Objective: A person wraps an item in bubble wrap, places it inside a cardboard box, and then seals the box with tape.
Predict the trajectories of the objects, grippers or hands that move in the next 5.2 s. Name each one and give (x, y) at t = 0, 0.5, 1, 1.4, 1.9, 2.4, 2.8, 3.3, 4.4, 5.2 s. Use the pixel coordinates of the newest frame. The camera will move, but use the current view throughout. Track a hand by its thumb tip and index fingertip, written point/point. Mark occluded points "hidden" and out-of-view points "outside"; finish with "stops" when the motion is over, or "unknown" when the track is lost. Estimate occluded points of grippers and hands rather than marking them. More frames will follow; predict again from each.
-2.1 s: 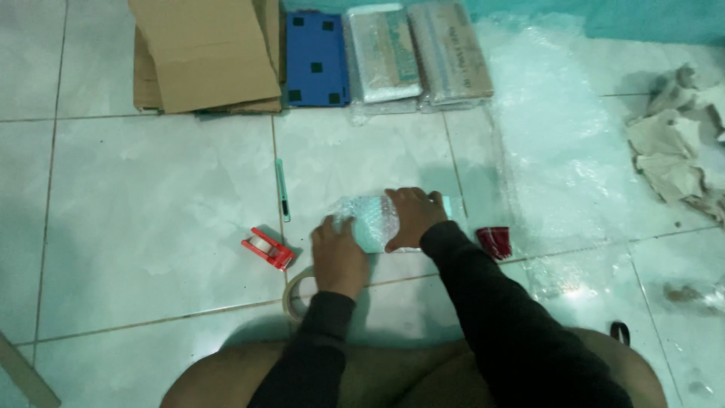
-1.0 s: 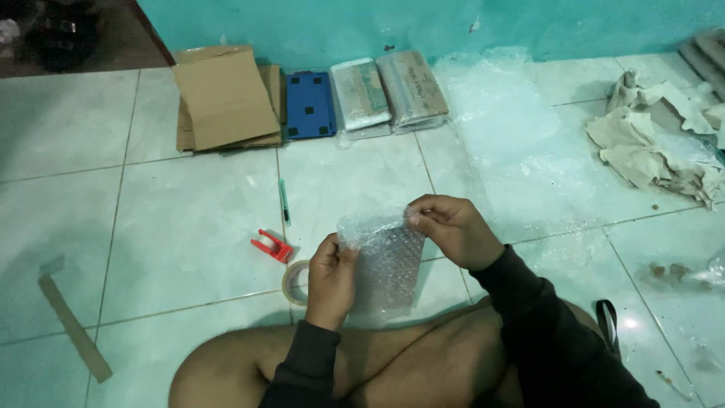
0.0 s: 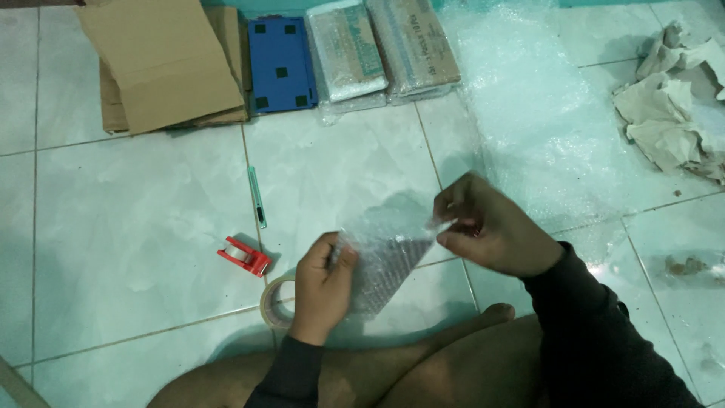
flat bubble-wrapped item: (383, 258) (354, 259) (392, 253) (390, 256) (386, 248) (386, 248) (386, 248) (386, 248) (386, 257) (350, 265)
red tape dispenser: (246, 257) (246, 257) (246, 257) (249, 257) (249, 241) (374, 240) (366, 240) (351, 235) (302, 234) hidden
left hand: (349, 242)/(358, 245) (336, 193)/(298, 217) (277, 266)/(272, 265) (236, 264)/(232, 261) (218, 242)/(222, 229) (389, 273)/(347, 214) (372, 267)/(343, 215) (365, 268)/(323, 211) (318, 255)/(277, 222) (300, 219)/(308, 218)
right hand: (439, 239)/(454, 212) (368, 221)/(376, 239) (399, 201)/(405, 208) (388, 219)/(400, 194) (277, 257)/(277, 241) (386, 279)/(388, 252) (383, 247)/(379, 253) (380, 255)/(377, 269) (396, 237)/(418, 209) (383, 261)/(392, 177)

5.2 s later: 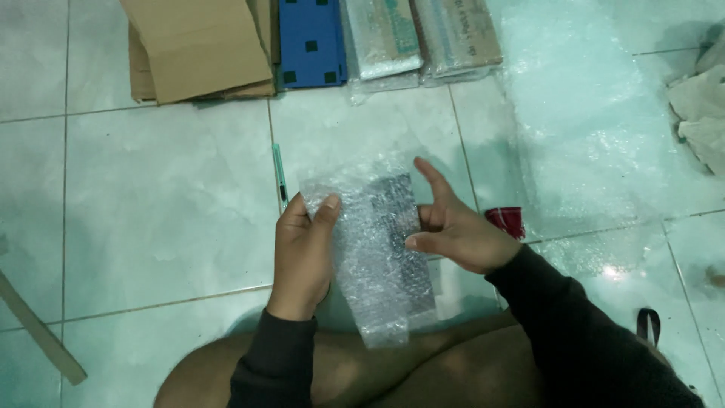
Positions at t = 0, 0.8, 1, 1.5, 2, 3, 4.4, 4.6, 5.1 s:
flat bubble-wrapped item: (376, 249) (407, 272) (406, 289) (387, 290) (411, 290) (420, 286) (403, 300) (401, 294) (391, 285)
left hand: (328, 199)/(336, 198) (372, 248)/(383, 228) (374, 252)/(382, 247) (348, 272)/(362, 289) (374, 292)/(397, 311) (388, 292)/(395, 271) (370, 285)/(405, 272) (368, 281)/(402, 262) (365, 276)/(397, 247)
right hand: (410, 249)/(425, 162) (430, 228)/(472, 135) (439, 252)/(494, 147) (479, 293)/(526, 185) (430, 284)/(454, 153) (448, 266)/(474, 135) (457, 222)/(444, 215) (439, 271)/(438, 270) (408, 282)/(412, 278)

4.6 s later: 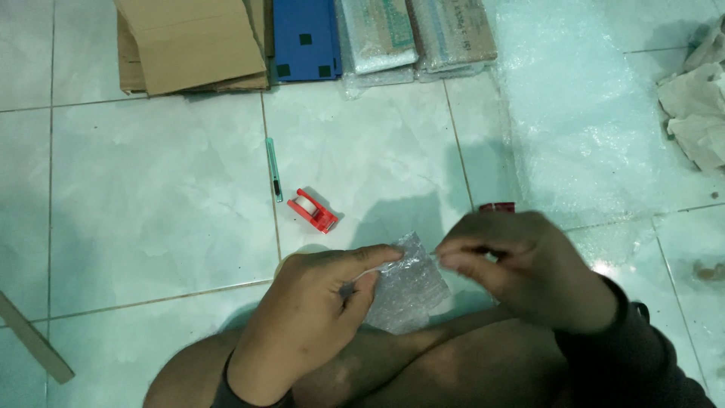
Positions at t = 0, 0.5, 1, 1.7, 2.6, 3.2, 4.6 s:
flat bubble-wrapped item: (402, 286) (392, 278) (395, 275) (396, 274) (414, 231) stops
red tape dispenser: (314, 211) (314, 211) (314, 211) (314, 211) (314, 211) (359, 206) (349, 189)
left hand: (369, 273)/(403, 254) (365, 268)/(398, 239) (365, 265)/(401, 236) (365, 262)/(386, 236) (318, 239)/(300, 209) (371, 235)/(339, 186) (359, 224)/(320, 166)
right hand: (440, 263)/(438, 262) (408, 275)/(411, 271) (399, 255)/(401, 253) (398, 259)/(417, 202) (415, 204)/(425, 183) (368, 232)/(369, 217) (373, 226)/(368, 232)

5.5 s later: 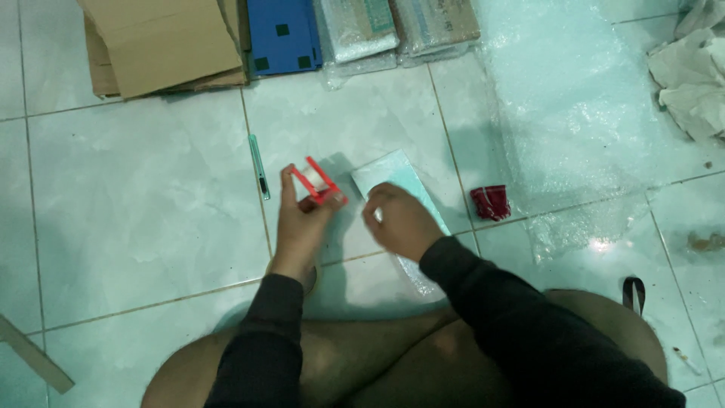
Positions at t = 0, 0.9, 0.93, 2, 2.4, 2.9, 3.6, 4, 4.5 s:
flat bubble-wrapped item: (408, 220) (385, 201) (382, 202) (390, 216) (392, 212) (393, 210) (382, 215) (387, 212) (367, 196)
red tape dispenser: (317, 184) (279, 209) stops
left hand: (347, 194)/(294, 167) (305, 176)/(304, 154) (309, 179)/(310, 156) (350, 208)/(359, 182) (350, 209)/(363, 183) (355, 212)/(368, 188) (342, 208)/(354, 186) (342, 213)/(345, 181) (298, 186)/(299, 166)
right hand: (367, 214)/(368, 211) (404, 184)/(422, 125) (403, 183)/(420, 124) (384, 221)/(386, 176) (377, 210)/(391, 175) (374, 200)/(396, 175) (369, 209)/(392, 179) (365, 203)/(409, 165) (411, 187)/(424, 165)

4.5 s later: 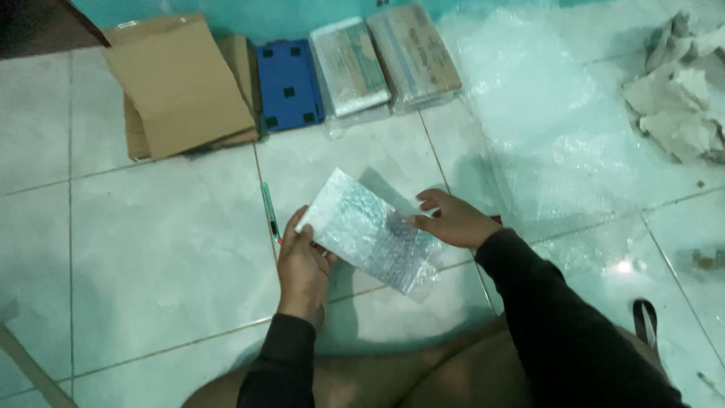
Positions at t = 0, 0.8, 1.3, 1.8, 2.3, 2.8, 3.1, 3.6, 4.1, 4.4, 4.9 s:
flat bubble-wrapped item: (369, 233) (409, 222) (410, 239) (404, 227) stops
red tape dispenser: (281, 241) (281, 241) (281, 241) (281, 241) (324, 244) (357, 214) (345, 204) (321, 209) (323, 209) (324, 208) (328, 215)
left hand: (305, 227)/(306, 210) (389, 283)/(390, 271) (387, 277)/(388, 275) (280, 249)/(276, 240) (315, 256)/(310, 224) (382, 253)/(333, 212) (371, 245)/(331, 208) (351, 251)/(318, 203) (350, 249)/(313, 203) (351, 248)/(313, 202) (361, 238)/(321, 210)
right hand: (408, 223)/(420, 202) (448, 176)/(441, 184) (419, 201)/(429, 194) (339, 241)/(349, 226) (334, 268)/(350, 246) (365, 253)/(377, 237) (371, 236)/(371, 239) (368, 248)/(370, 261) (368, 250)/(370, 263) (366, 246)/(369, 262) (355, 250)/(362, 256)

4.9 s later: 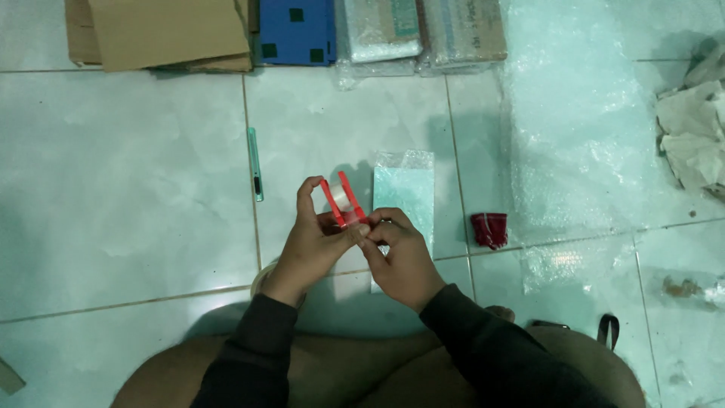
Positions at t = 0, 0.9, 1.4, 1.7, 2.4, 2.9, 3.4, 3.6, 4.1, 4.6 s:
flat bubble-wrapped item: (403, 210) (406, 219) (374, 245) (386, 268) (386, 264) (374, 266) (395, 273) (389, 285) (387, 287) (386, 280)
red tape dispenser: (344, 203) (305, 210) stops
left hand: (372, 228)/(324, 181) (326, 238)/(283, 196) (340, 207)/(350, 205) (363, 229)/(369, 243) (383, 254)/(381, 247) (352, 265)/(349, 272) (356, 282)/(364, 304) (372, 284)/(371, 307) (373, 282)/(363, 307) (378, 299)/(400, 259)
right hand: (358, 237)/(365, 243) (425, 207)/(459, 179) (404, 253)/(398, 165) (406, 246)/(424, 161) (400, 260)/(444, 165) (410, 265)/(398, 262) (443, 242)/(441, 159) (410, 285)/(416, 170) (413, 295)/(420, 174) (396, 297)/(390, 281)

